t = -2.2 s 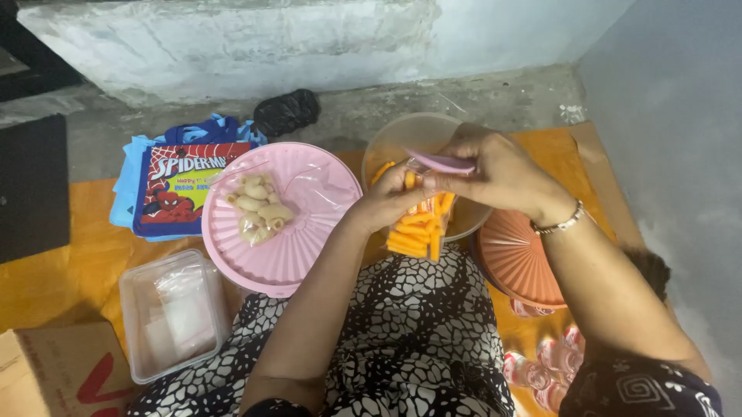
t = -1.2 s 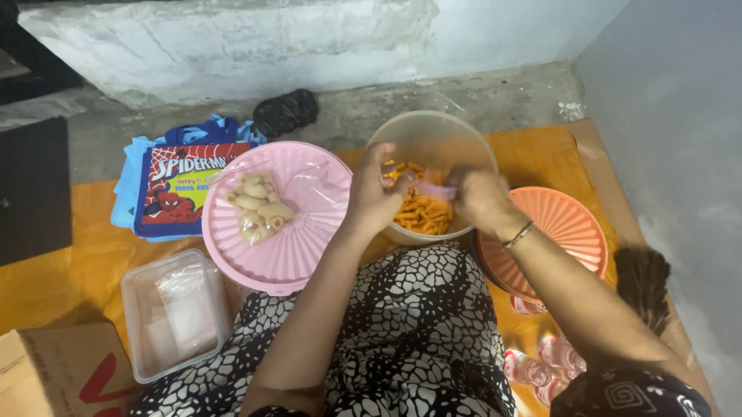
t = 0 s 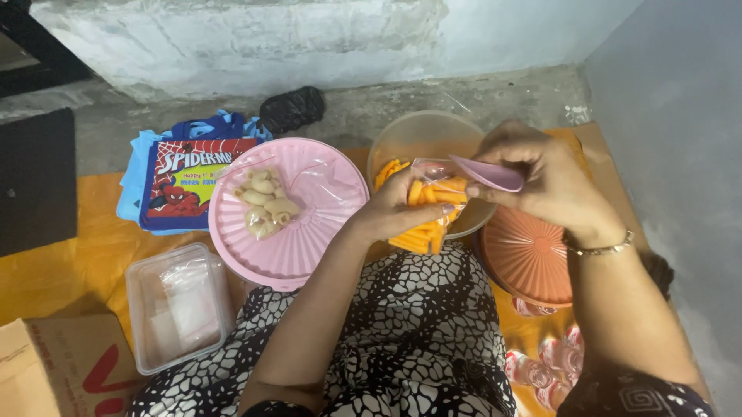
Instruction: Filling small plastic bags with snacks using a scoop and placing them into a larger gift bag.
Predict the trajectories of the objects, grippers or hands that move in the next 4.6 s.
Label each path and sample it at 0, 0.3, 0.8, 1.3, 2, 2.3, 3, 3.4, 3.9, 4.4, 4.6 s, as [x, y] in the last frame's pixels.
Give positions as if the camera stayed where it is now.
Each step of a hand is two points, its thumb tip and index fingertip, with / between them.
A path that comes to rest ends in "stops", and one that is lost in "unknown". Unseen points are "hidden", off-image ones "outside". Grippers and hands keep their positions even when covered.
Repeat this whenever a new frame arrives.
pink plastic scoop: [493, 176] [476, 197] [474, 184] [494, 165] [495, 172] [503, 171] [513, 169] [517, 180] [499, 191] [502, 202] [506, 205]
small bag of orange snack sticks: [429, 208] [428, 216] [426, 218] [430, 215] [432, 204] [433, 211] [439, 213] [441, 217] [445, 213] [446, 219] [447, 227]
left hand: [441, 210]/[443, 174] [449, 208]/[451, 175] [454, 203]/[455, 193] [449, 200]/[453, 185] [444, 182]/[448, 173] [456, 198]/[451, 176] [464, 204]/[455, 186] [459, 196]/[454, 183] [464, 199]/[464, 193] [457, 203]/[458, 196] [451, 214]/[453, 199]
right hand: [470, 192]/[471, 175] [469, 207]/[469, 201] [452, 212]/[462, 203] [457, 200]/[468, 177] [459, 190]/[466, 166] [461, 176]/[470, 163] [478, 161]/[481, 175] [472, 183]/[477, 182] [465, 200]/[472, 197] [474, 212]/[482, 208] [482, 215]/[489, 212]

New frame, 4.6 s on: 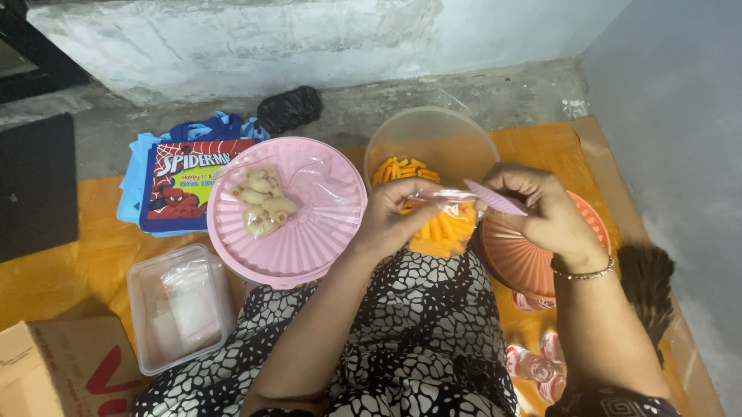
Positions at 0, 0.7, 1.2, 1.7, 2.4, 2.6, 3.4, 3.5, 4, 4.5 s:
pink plastic scoop: [500, 200] [479, 201] [471, 206] [467, 208] [464, 210] [463, 212] [475, 210] [473, 207] [500, 193] [453, 196]
small bag of orange snack sticks: [442, 224] [440, 230] [439, 230] [438, 229] [434, 237] [430, 234] [424, 231] [424, 230] [433, 233] [436, 240]
left hand: [446, 210]/[447, 196] [443, 201]/[450, 188] [443, 209]/[445, 206] [440, 211]/[438, 210] [436, 215]/[435, 213] [432, 210]/[433, 208] [440, 205]/[436, 205] [439, 203]/[435, 205] [450, 230]/[443, 197] [456, 251]/[439, 198]
right hand: [476, 211]/[483, 207] [455, 217]/[469, 216] [451, 224]/[459, 219] [446, 222]/[454, 220] [446, 231]/[456, 230] [448, 229]/[456, 229] [457, 226]/[465, 227] [461, 225]/[467, 226] [474, 213]/[470, 187] [429, 223]/[431, 215]

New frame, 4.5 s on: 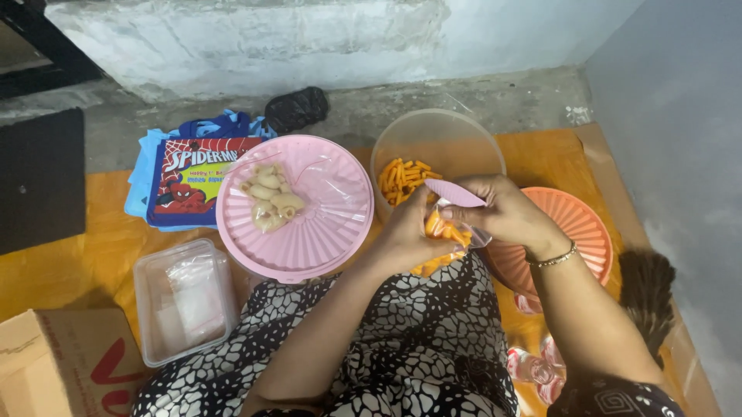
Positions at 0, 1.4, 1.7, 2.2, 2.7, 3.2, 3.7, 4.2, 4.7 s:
pink plastic scoop: [460, 195] [464, 165] [464, 149] [405, 133] [382, 172] [436, 251] [502, 243] [487, 260] [563, 222]
small bag of orange snack sticks: [442, 237] [412, 168] [411, 148] [364, 135] [315, 173] stops
small clear plastic bag: [333, 183] [333, 183] [331, 192] [327, 212] [307, 257] [379, 285] [403, 290] [401, 295] [396, 297]
orange ribbed round lid: [548, 243] [548, 243] [548, 243] [548, 243] [548, 243] [548, 243] [548, 243] [549, 244] [573, 170]
left hand: [462, 248]/[446, 196] [302, 214]/[285, 200] [358, 232]/[342, 212] [317, 223]/[311, 213] [268, 272]/[272, 264] [374, 288]/[332, 235] [427, 308]/[408, 268] [423, 312]/[409, 275] [418, 311]/[405, 278]
right hand: [436, 220]/[438, 213] [428, 166]/[441, 159] [419, 150]/[438, 151] [371, 138]/[386, 138] [361, 163]/[360, 171] [397, 278]/[406, 235] [492, 257]/[512, 249] [493, 274]/[500, 264] [573, 229]/[563, 221]

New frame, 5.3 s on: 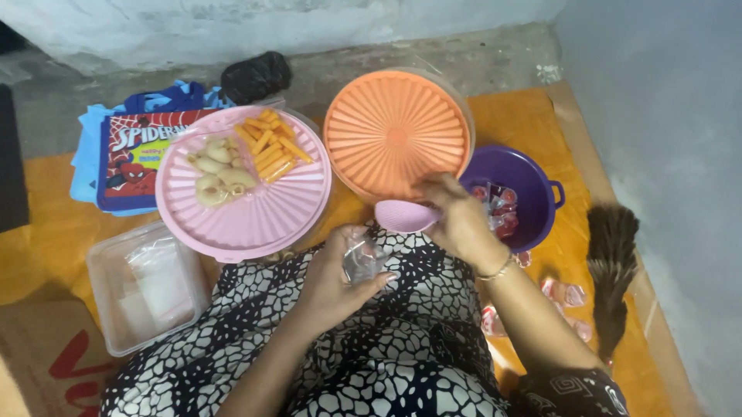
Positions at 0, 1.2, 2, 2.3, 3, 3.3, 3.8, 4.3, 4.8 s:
pink plastic scoop: [413, 217] [478, 211] [517, 200] [483, 209] [440, 220] [437, 214] [453, 206] [519, 177] [505, 187]
small clear plastic bag: [364, 261] [412, 248] [449, 224] [438, 229] [423, 237] [417, 238] [420, 236] [492, 194] [486, 205]
red mini jelly cup: hidden hidden [498, 193] [464, 209] [427, 232] [420, 236] [421, 238] [489, 195] [483, 202]
red mini jelly cup: hidden hidden [517, 195] [483, 205] [434, 221] [429, 223] [444, 230] [503, 190] hidden
left hand: [396, 281]/[369, 236] [430, 279]/[407, 229] [467, 242]/[447, 205] [460, 249]/[442, 207] [447, 253]/[427, 216] [446, 249]/[428, 219] [447, 246]/[430, 213] [510, 205]/[492, 176] [498, 199]/[483, 170]
right hand: [414, 220]/[412, 191] [479, 217]/[479, 215] [533, 189]/[515, 185] [498, 193]/[477, 191] [456, 206]/[459, 217] [458, 197]/[463, 211] [469, 212]/[469, 205] [532, 186]/[536, 173] [482, 206]/[499, 186]

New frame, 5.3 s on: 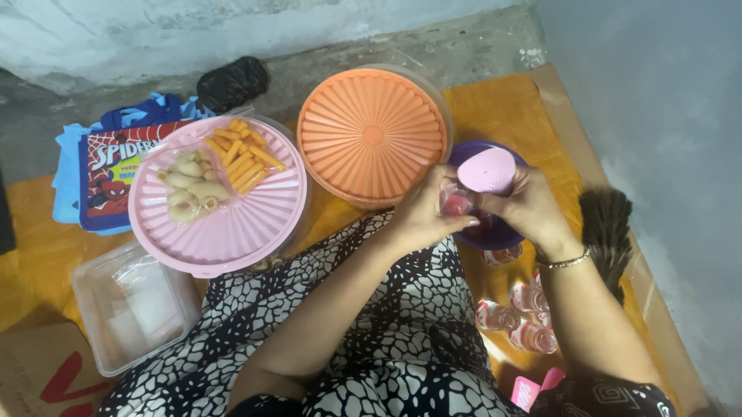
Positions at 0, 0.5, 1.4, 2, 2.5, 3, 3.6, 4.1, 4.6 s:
pink plastic scoop: [488, 173] [501, 173] [540, 166] [500, 164] [506, 175] [467, 196] [427, 214] [442, 171] [440, 177]
small clear plastic bag: [458, 203] [480, 200] [476, 212] [453, 205] [455, 205] [426, 222] [405, 229] [377, 252] [370, 242]
left hand: [475, 220]/[457, 171] [493, 219]/[476, 156] [461, 235]/[454, 217] [440, 222]/[419, 222] [439, 226]/[423, 221] [443, 234]/[411, 184] [403, 230]/[391, 201] [374, 232]/[391, 225] [387, 234]/[384, 224]
right hand: [464, 198]/[470, 177] [481, 201]/[479, 190] [498, 195]/[508, 184] [472, 177]/[480, 170] [465, 195]/[476, 184] [427, 219]/[433, 205] [392, 227]/[400, 210] [437, 210]/[435, 193] [451, 206]/[458, 171]

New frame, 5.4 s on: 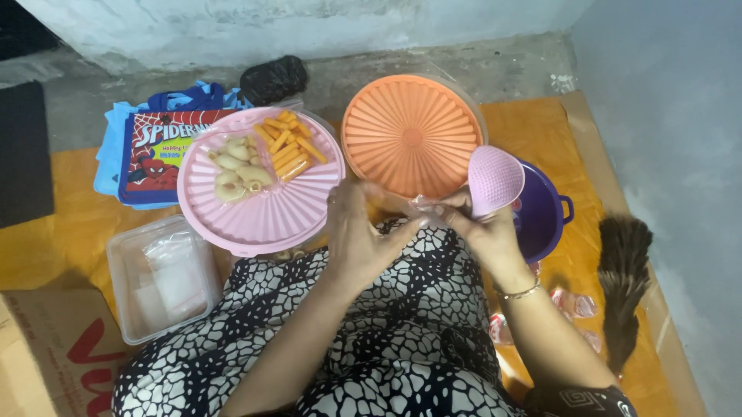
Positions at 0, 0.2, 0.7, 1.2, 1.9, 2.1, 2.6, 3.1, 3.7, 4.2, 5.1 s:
pink plastic scoop: [495, 186] [476, 204] [420, 237] [425, 220] [455, 213] [521, 180] [508, 193] [489, 214] [529, 203] [521, 191] [484, 204]
small clear plastic bag: [412, 211] [407, 211] [403, 206] [402, 187] [423, 237] [424, 232] [454, 237] [458, 241] [480, 228] [477, 214] [460, 217]
red mini jelly cup: hidden hidden hidden hidden hidden hidden hidden [482, 211] [510, 196] [478, 213] [459, 221]
left hand: [422, 221]/[382, 199] [427, 217]/[417, 225] [419, 218]/[404, 224] [401, 229]/[394, 203] [448, 254]/[431, 216] [450, 255]/[429, 226] [472, 267]/[464, 227] [472, 264]/[463, 229] [490, 252]/[479, 219] [495, 229]/[474, 200] [484, 235]/[466, 197]
right hand: [434, 208]/[434, 204] [419, 234]/[421, 216] [415, 233]/[419, 229] [430, 216]/[436, 208] [429, 239]/[430, 220] [528, 214]/[523, 197] [521, 204]/[522, 201] [504, 220]/[501, 216] [560, 209]/[547, 200] [557, 212]/[543, 196] [504, 216]/[498, 209]

